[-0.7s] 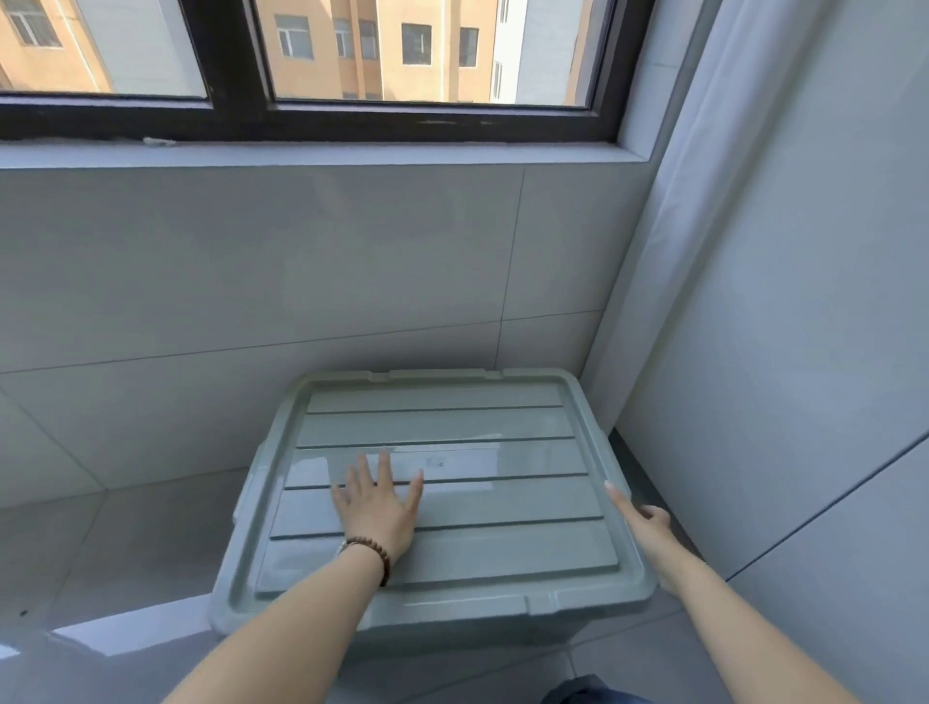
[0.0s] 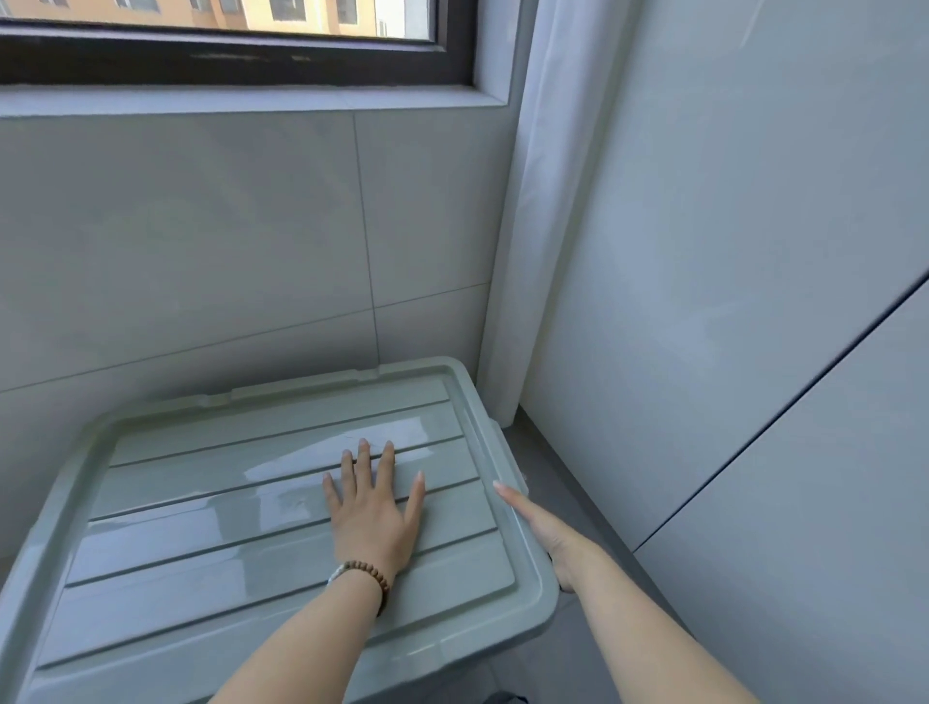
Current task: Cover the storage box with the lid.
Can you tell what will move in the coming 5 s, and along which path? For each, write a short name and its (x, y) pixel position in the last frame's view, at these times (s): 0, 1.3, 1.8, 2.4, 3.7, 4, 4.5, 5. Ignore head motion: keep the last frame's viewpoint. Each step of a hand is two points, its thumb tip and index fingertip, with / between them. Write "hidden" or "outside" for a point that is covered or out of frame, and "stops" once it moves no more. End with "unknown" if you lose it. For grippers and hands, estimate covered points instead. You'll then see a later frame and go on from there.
green plastic storage box with lid: (283, 537) (283, 537) (283, 537) (283, 537) (283, 537) (283, 537) (283, 537) (206, 662)
left hand: (418, 478)/(387, 437) (365, 544)/(343, 486) (196, 627)/(184, 559) outside outside outside outside outside
right hand: (487, 485)/(480, 511) (444, 501)/(469, 467) (425, 540)/(474, 498) outside outside outside outside/(9, 505) (390, 621)/(483, 555)

